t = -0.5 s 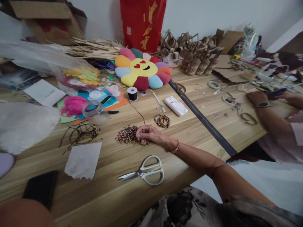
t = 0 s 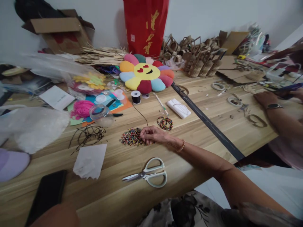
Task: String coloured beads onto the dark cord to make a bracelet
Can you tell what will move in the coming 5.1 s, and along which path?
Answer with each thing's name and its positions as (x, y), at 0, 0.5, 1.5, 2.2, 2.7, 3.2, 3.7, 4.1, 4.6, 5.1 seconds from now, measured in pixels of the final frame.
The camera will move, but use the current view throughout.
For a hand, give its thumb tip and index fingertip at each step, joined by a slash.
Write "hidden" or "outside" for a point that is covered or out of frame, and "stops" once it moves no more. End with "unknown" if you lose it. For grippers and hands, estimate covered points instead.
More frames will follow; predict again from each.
dark beading cord: (146, 121) (148, 123) (149, 127) (148, 126) (149, 131) stops
right hand: (140, 138)/(142, 139) (144, 139)/(145, 141) (143, 140)/(145, 142) (144, 142)/(146, 144) (143, 145)/(145, 147) (142, 147)/(142, 147) (142, 145)/(144, 147) stops

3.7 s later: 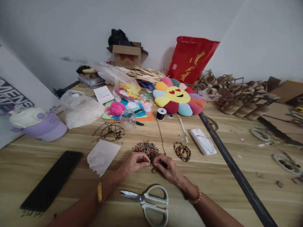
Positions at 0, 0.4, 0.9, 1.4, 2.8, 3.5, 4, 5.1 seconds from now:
right hand: (154, 163)/(154, 166) (154, 164)/(154, 168) (154, 164)/(155, 168) (154, 164)/(155, 168) (153, 165)/(154, 169) (151, 169)/(152, 169) (152, 172)/(152, 174) (152, 169)/(153, 168)

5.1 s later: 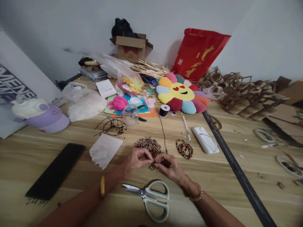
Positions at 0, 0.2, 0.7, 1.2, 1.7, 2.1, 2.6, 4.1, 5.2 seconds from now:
left hand: (154, 163)/(151, 162) (154, 162)/(152, 161) (154, 162)/(152, 162) (152, 159)/(152, 160) (155, 170)/(156, 173) (149, 159)/(149, 163) (147, 156)/(148, 161) (152, 155)/(153, 157) (152, 162)/(151, 160)
right hand: (154, 165)/(155, 164) (154, 164)/(154, 163) (154, 164)/(155, 165) (159, 157)/(159, 159) (161, 154)/(161, 155) (158, 157)/(157, 159) (157, 162)/(154, 164) (160, 155)/(159, 158) (157, 163)/(156, 167)

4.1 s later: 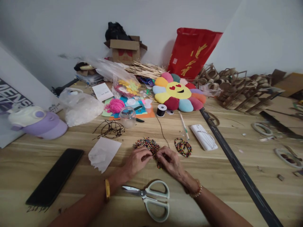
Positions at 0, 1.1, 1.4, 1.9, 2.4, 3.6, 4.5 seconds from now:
left hand: (150, 156)/(152, 158) (151, 163)/(150, 161) (151, 163)/(151, 162) (151, 164)/(151, 162) (152, 165)/(151, 163) (152, 163)/(151, 165) (150, 159)/(150, 162)
right hand: (158, 155)/(157, 158) (155, 163)/(155, 167) (154, 163)/(155, 167) (154, 163)/(155, 167) (153, 164)/(154, 168) (153, 168)/(155, 167) (154, 163)/(153, 165)

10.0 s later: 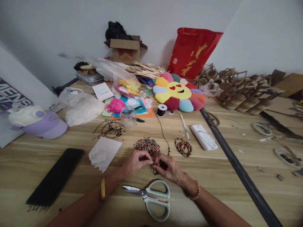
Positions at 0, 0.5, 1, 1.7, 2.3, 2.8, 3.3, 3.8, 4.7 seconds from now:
left hand: (153, 162)/(151, 164) (147, 153)/(149, 155) (148, 157)/(150, 158) (148, 156)/(148, 158) (147, 155)/(149, 158) (149, 157)/(151, 158) (149, 158)/(151, 158) (150, 159)/(151, 160) (149, 160)/(151, 161)
right hand: (153, 166)/(156, 167) (156, 159)/(156, 163) stops

